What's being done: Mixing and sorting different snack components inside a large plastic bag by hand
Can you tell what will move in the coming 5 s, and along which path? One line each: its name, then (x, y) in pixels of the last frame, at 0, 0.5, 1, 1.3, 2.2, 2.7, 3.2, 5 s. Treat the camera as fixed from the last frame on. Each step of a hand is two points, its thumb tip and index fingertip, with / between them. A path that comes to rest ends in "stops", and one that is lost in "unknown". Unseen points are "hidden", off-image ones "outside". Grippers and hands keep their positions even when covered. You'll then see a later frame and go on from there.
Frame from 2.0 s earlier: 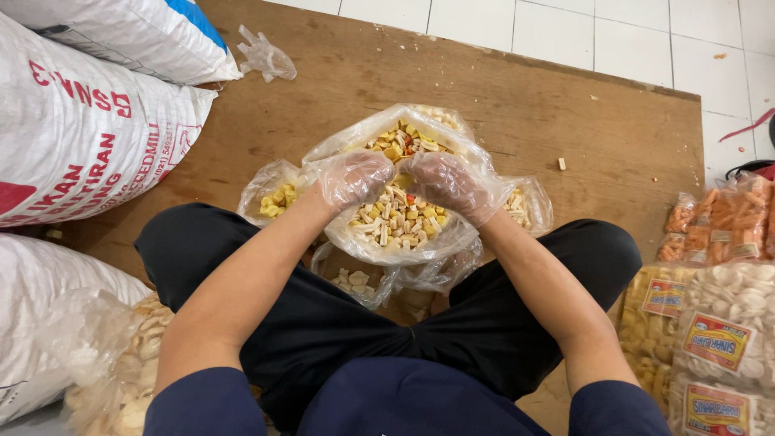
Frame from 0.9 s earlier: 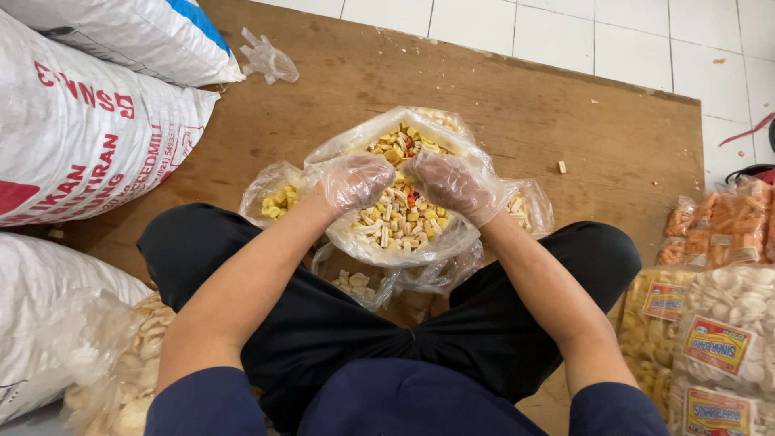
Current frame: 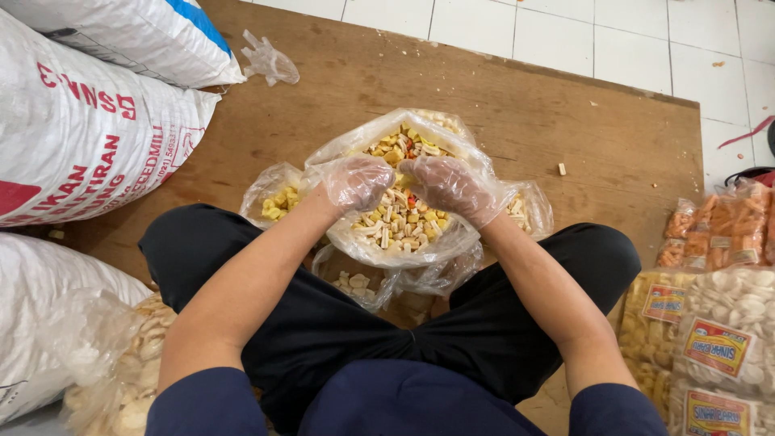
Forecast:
handful of yellow snack pieces: hidden (395, 181) (324, 172) (272, 164) hidden hidden hidden hidden
left hand: (375, 191)/(371, 194) (365, 160)/(363, 169) (295, 183)/(293, 168) (239, 175)/(239, 176) (243, 168)/(252, 170) (368, 159)/(361, 158) (391, 190)/(388, 200) (365, 161)/(372, 154)
right hand: (405, 185)/(410, 176) (396, 190)/(396, 177) (323, 179)/(309, 158) (268, 175)/(260, 154) (303, 160)/(301, 147) (401, 172)/(400, 161) (442, 158)/(447, 162) (428, 168)/(433, 177)

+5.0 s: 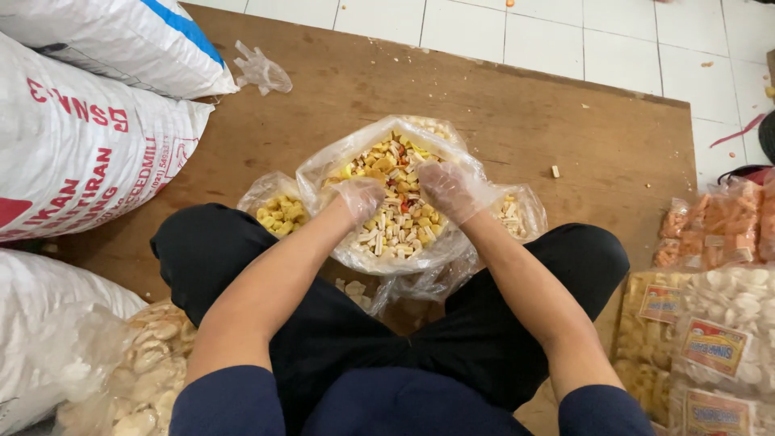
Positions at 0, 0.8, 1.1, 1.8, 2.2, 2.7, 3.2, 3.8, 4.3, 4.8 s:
handful of yellow snack pieces: hidden (388, 180) (372, 186) (274, 194) (260, 190) (268, 190) hidden hidden hidden hidden
left hand: (357, 172)/(364, 165) (368, 170)/(374, 167) (344, 183)/(332, 177) (247, 174)/(256, 177) (224, 174)/(232, 180) (236, 175)/(245, 180) (246, 181)/(249, 187) (355, 196)/(359, 206) (351, 190)/(347, 198) (363, 216)/(359, 220)
right hand: (421, 177)/(426, 186) (404, 171)/(385, 170) (375, 193)/(375, 181) (273, 210)/(268, 189) (257, 201)/(257, 185) (261, 198)/(265, 186) (284, 195)/(284, 183) (403, 216)/(400, 202) (374, 228)/(374, 211) (379, 212)/(386, 215)

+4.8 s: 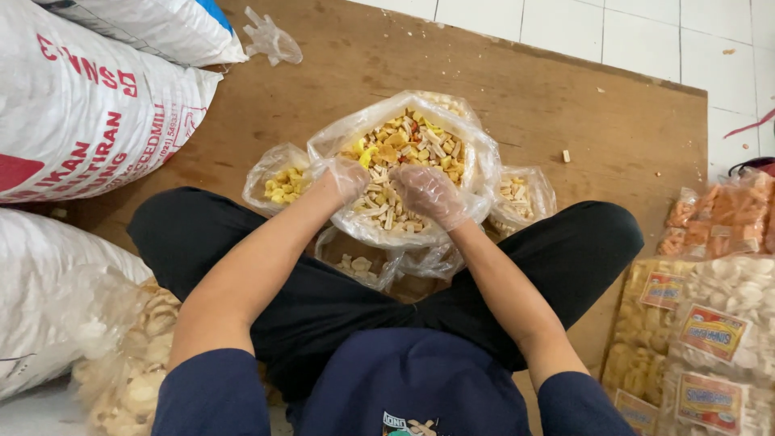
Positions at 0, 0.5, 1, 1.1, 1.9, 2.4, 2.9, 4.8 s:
left hand: (374, 188)/(370, 191) (364, 189)/(362, 186) (347, 222)/(354, 211) (341, 224)/(346, 215) (363, 222)/(358, 220) (376, 153)/(374, 165) (393, 164)/(376, 167) (361, 185)/(365, 191)
right hand: (391, 184)/(397, 187) (387, 179)/(391, 176) (359, 229)/(366, 219) (356, 237)/(362, 228) (363, 231)/(364, 228) (430, 172)/(430, 164) (430, 196)/(418, 184) (410, 184)/(413, 190)

